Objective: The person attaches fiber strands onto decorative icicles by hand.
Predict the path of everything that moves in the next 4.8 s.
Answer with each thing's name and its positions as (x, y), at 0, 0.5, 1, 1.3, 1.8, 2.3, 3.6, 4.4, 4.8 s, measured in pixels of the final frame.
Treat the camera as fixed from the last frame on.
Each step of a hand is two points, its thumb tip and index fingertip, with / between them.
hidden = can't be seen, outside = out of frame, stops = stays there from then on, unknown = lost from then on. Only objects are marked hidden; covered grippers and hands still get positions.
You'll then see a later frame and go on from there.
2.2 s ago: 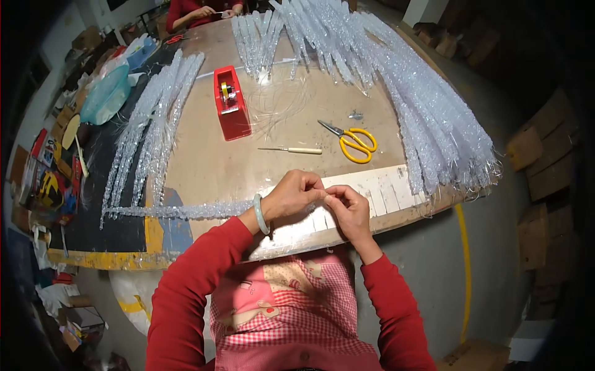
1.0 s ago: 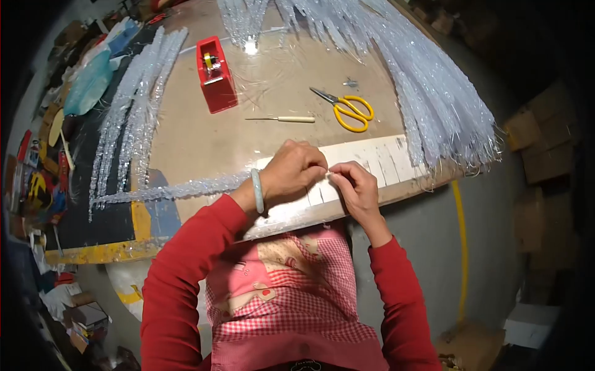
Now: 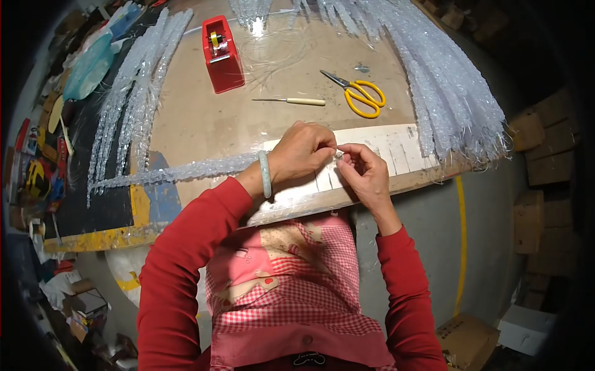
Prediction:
left hand: (332, 153)/(328, 149) (332, 154)/(327, 149) (334, 154)/(329, 151) (329, 150)/(326, 149) (331, 149)/(327, 145) (331, 151)/(330, 148) outside unknown
right hand: (339, 164)/(340, 150) (337, 157)/(341, 154) (347, 162)/(353, 161) (361, 165)/(368, 161) (336, 154)/(339, 145) (342, 153)/(343, 147) (336, 155)/(338, 152) unknown

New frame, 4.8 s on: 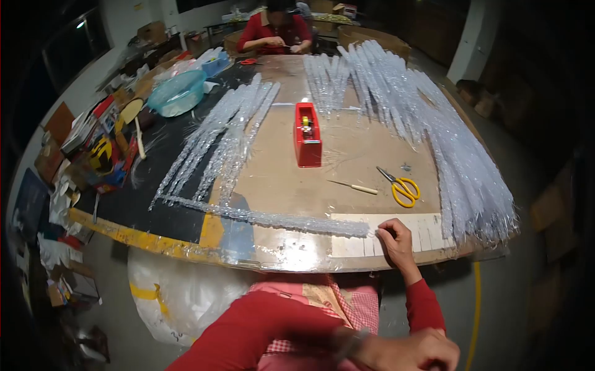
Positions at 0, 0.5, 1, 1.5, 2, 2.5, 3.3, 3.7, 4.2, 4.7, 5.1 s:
clear glittery decorative icicle: (268, 220) (268, 220) (268, 220) (268, 220) (268, 220) (268, 220) (268, 220) (268, 220) (264, 226) (264, 236) (257, 238)
thin clear fiber strand: (374, 232) (377, 229) (375, 229) (374, 231) (375, 232) (375, 231) (376, 231) (374, 230) (375, 230) (385, 226) (380, 237)
left hand: outside outside outside (352, 304)/(352, 301) (341, 298)/(339, 296) (396, 318)/(396, 314) (380, 301)/(378, 299) (396, 328)/(403, 324) (364, 226)/(367, 219) (380, 228)/(377, 230) (376, 237)/(377, 239)

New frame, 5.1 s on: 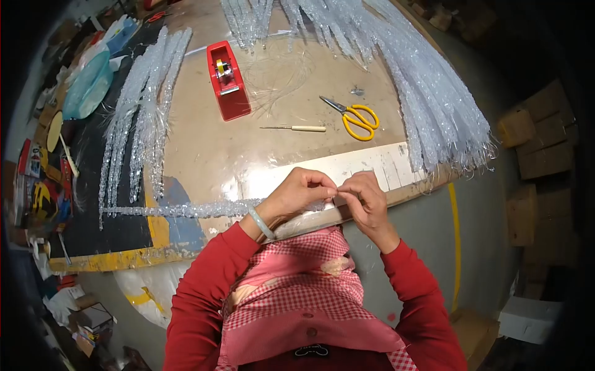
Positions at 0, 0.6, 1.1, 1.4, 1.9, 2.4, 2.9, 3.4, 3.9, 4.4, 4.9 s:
left hand: (332, 193)/(334, 195) (331, 194)/(330, 193) (330, 195)/(330, 194) (333, 194)/(337, 191) (330, 191)/(330, 190) (330, 190)/(329, 188) (325, 184)/(324, 182) (324, 187)/(322, 184) (323, 181)/(319, 181) (324, 182)/(321, 182) (328, 183)/(327, 183)

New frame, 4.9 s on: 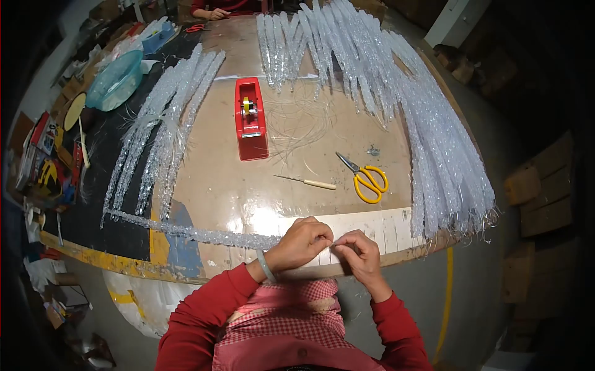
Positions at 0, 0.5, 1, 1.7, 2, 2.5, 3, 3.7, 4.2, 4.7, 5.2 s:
clear glittery decorative icicle: (209, 237) (211, 234) (223, 235) (226, 233) (228, 233) (229, 232) (228, 233) (229, 232) (228, 232) (230, 231) (233, 232)
right hand: (339, 247)/(340, 244) (334, 247)/(337, 242) (335, 247)/(337, 242) (335, 242)/(337, 237) (339, 239)/(340, 235) (341, 238)/(342, 236) (338, 236)/(338, 234) (332, 239)/(335, 233) (330, 238)/(332, 233) (336, 239)/(339, 238) (343, 237)/(343, 236)

